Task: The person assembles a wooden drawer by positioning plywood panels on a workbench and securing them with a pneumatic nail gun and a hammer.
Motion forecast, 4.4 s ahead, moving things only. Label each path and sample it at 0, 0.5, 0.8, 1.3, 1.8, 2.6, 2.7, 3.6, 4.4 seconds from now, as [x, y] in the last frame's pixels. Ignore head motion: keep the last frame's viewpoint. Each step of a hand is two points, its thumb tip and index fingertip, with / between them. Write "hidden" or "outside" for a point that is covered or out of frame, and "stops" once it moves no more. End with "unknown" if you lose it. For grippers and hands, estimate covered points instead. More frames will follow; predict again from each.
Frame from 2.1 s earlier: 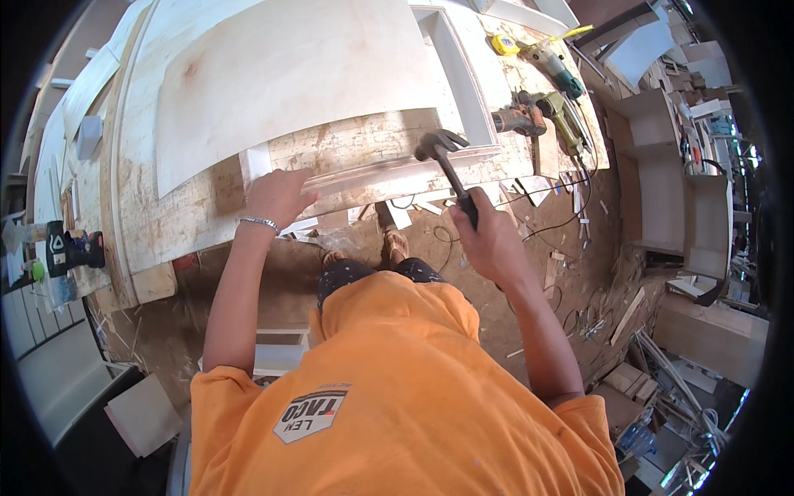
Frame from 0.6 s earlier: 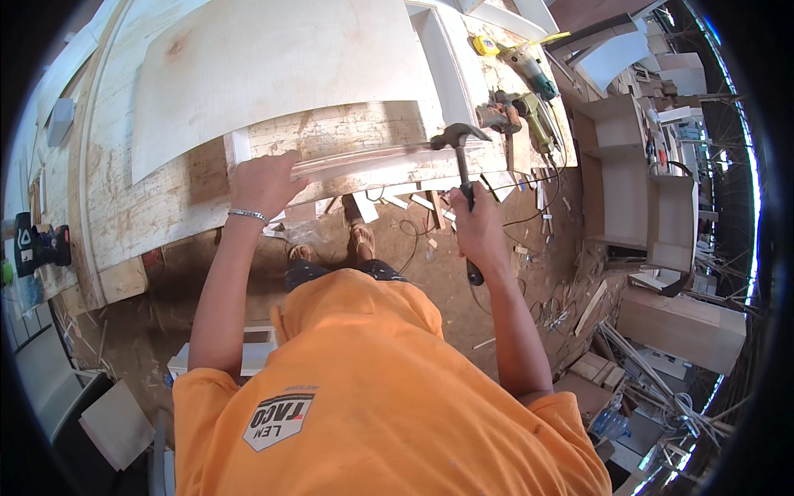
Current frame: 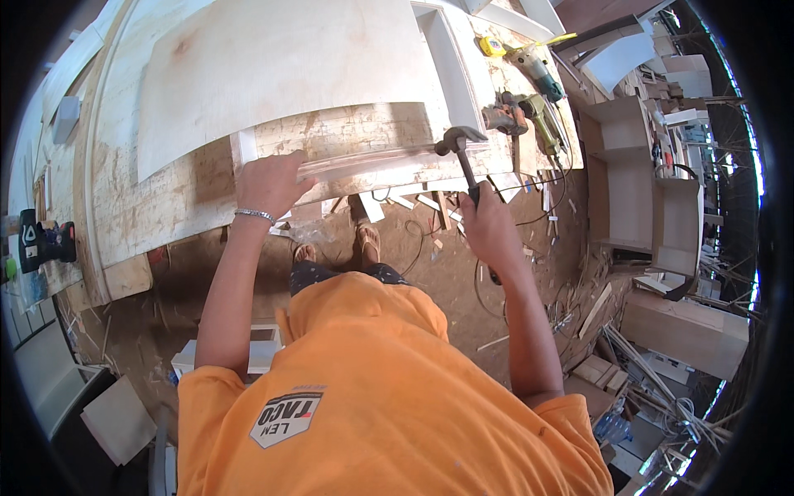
claw hammer with black handle: [471, 182] [474, 181] [447, 194] [283, 232] [134, 349] hidden hidden hidden hidden
left hand: [312, 181]/[294, 172] [314, 179]/[298, 163] [315, 180]/[303, 155] [293, 318]/[290, 314] [204, 395]/[202, 386] [32, 344]/[37, 344] unknown
right hand: [467, 192]/[479, 200] [468, 194]/[477, 195] [422, 205]/[430, 207] [272, 263]/[263, 249] [146, 370]/[146, 356] [87, 306]/[91, 297] [93, 304]/[98, 293] unknown

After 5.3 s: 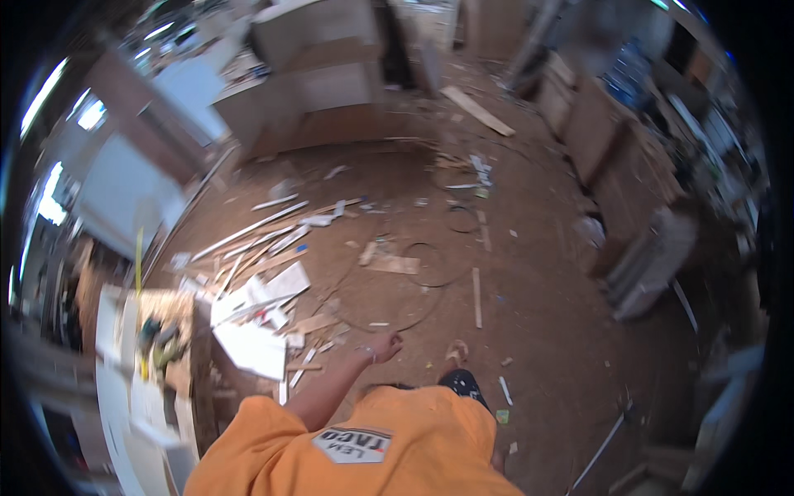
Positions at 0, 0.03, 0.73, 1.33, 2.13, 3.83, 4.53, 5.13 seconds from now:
left hand: [400, 349]/[398, 343] [404, 351]/[403, 345] [433, 203]/[431, 207] [471, 160]/[468, 165] [458, 71]/[458, 76] [498, 157]/[501, 161] [359, 215]/[361, 219] [261, 213]/[260, 216]
right hand: [469, 421]/[465, 425] [470, 410]/[466, 413] [548, 230]/[542, 246] [562, 180]/[556, 185] [530, 93]/[528, 99] [438, 119]/[439, 125] [355, 134]/[357, 135] [252, 86]/[257, 84]

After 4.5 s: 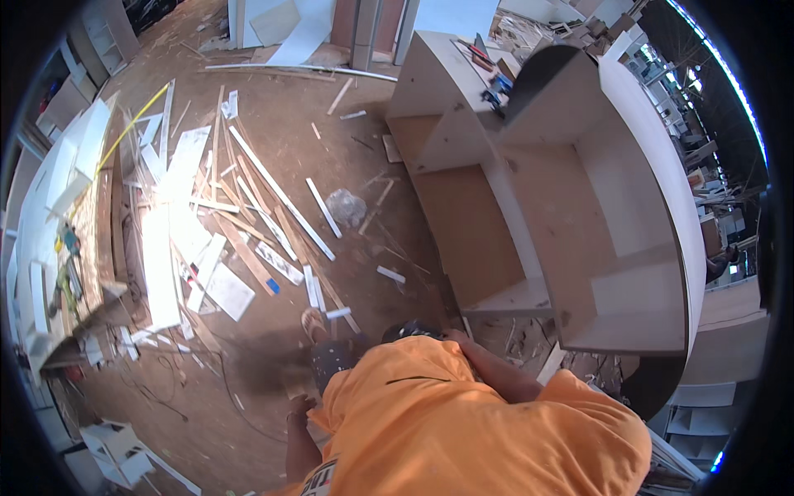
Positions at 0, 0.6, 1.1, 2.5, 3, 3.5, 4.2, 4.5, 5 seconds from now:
blue pneumatic nail gun: [498, 91] [501, 83] [473, 63] [115, 421] [90, 433] [77, 442] [52, 330] [55, 284] [56, 288]
left hand: [312, 397]/[312, 395] [247, 282]/[247, 277] [311, 162]/[307, 165] [141, 413]/[142, 425] [109, 454]/[113, 458] unknown
right hand: [436, 340]/[441, 335] [487, 90]/[496, 96] [467, 71]/[468, 76] [110, 405]/[127, 421] [85, 415]/[99, 434] [68, 429]/[84, 441] [51, 326]/[57, 325] [55, 280]/[60, 279] [80, 298]/[89, 289]

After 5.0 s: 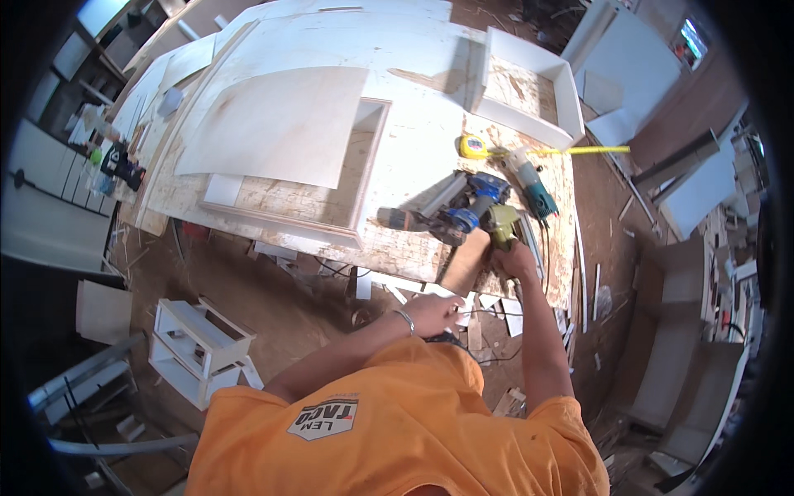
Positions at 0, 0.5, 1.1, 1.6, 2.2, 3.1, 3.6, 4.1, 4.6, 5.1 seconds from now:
blue pneumatic nail gun: [464, 205] [464, 205] [464, 205] [464, 205] [493, 191] [275, 284] [429, 260] [487, 210] [483, 216] [482, 216]
olive green pneumatic nail gun: [507, 236] [568, 260] [586, 251] [521, 251] [525, 257] stops
thin black air hose: [486, 312] [526, 323] [505, 329] [389, 326] [440, 279] [328, 310] [384, 298] hidden hidden hidden
left hand: [461, 317]/[459, 306] [506, 339]/[515, 316] [476, 330]/[476, 336] [407, 274]/[402, 285] [441, 274]/[432, 272] [269, 331]/[295, 308] [362, 316]/[376, 306] [345, 217]/[347, 212] [344, 212]/[341, 207] [341, 213]/[339, 211]
right hand: [496, 252]/[511, 252] [564, 279]/[559, 267] [576, 253]/[569, 249] [489, 229]/[500, 235] [490, 196]/[494, 195] [270, 299]/[289, 286] [410, 276]/[426, 267] [469, 244]/[494, 232] [468, 242]/[485, 222] [469, 241]/[482, 219]

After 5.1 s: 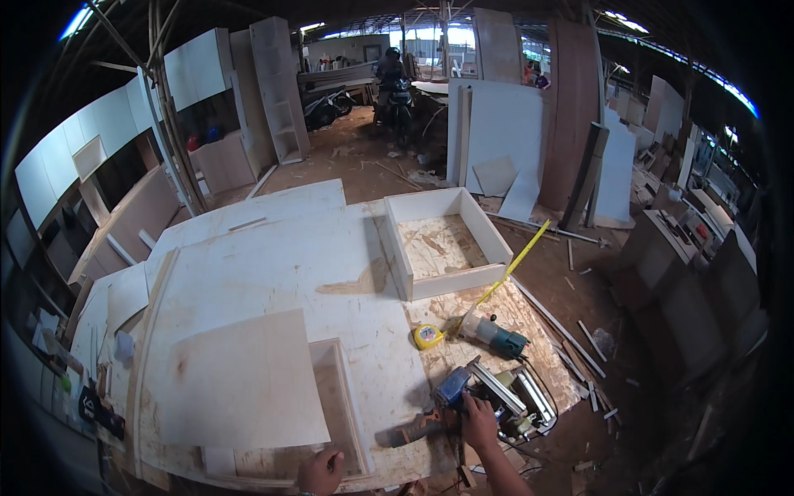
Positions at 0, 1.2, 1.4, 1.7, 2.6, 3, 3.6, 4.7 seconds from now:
left hand: [343, 457]/[339, 453] [281, 483]/[287, 476] [280, 480]/[286, 472] [278, 476]/[283, 470] [276, 474]/[274, 477] stops
right hand: [464, 415]/[465, 393] [332, 424]/[356, 419] [329, 413]/[355, 412] [318, 406]/[341, 409] [308, 408]/[330, 419] [307, 407]/[329, 419] [315, 423]/[336, 432] [313, 421]/[333, 431]

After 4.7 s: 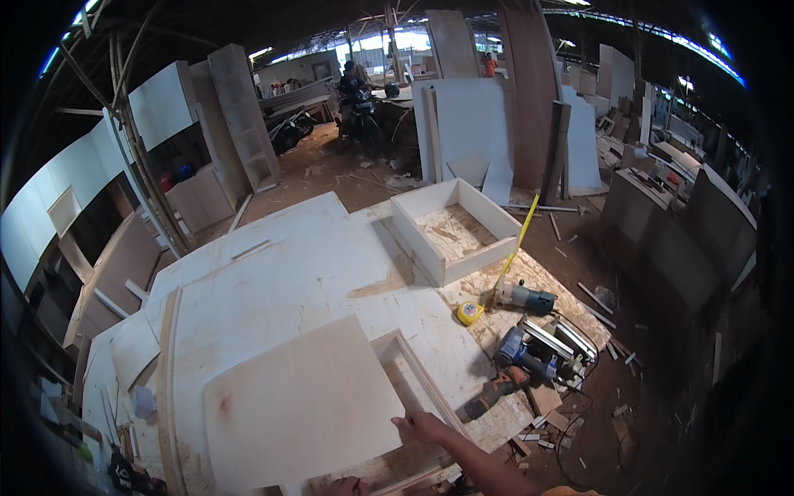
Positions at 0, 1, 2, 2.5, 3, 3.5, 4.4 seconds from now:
thin plywood panel with a reddish knot: [301, 405] [304, 403] [325, 419] [337, 430] stops
left hand: [365, 483]/[361, 487] [365, 479]/[362, 480] [263, 484]/[267, 483] outside outside outside [439, 466]/[449, 420]
right hand: [391, 420]/[408, 426] [397, 404]/[418, 409] [456, 400]/[466, 395] [464, 422]/[480, 416] [469, 429]/[483, 421] [470, 427]/[484, 419] [453, 433]/[458, 425]

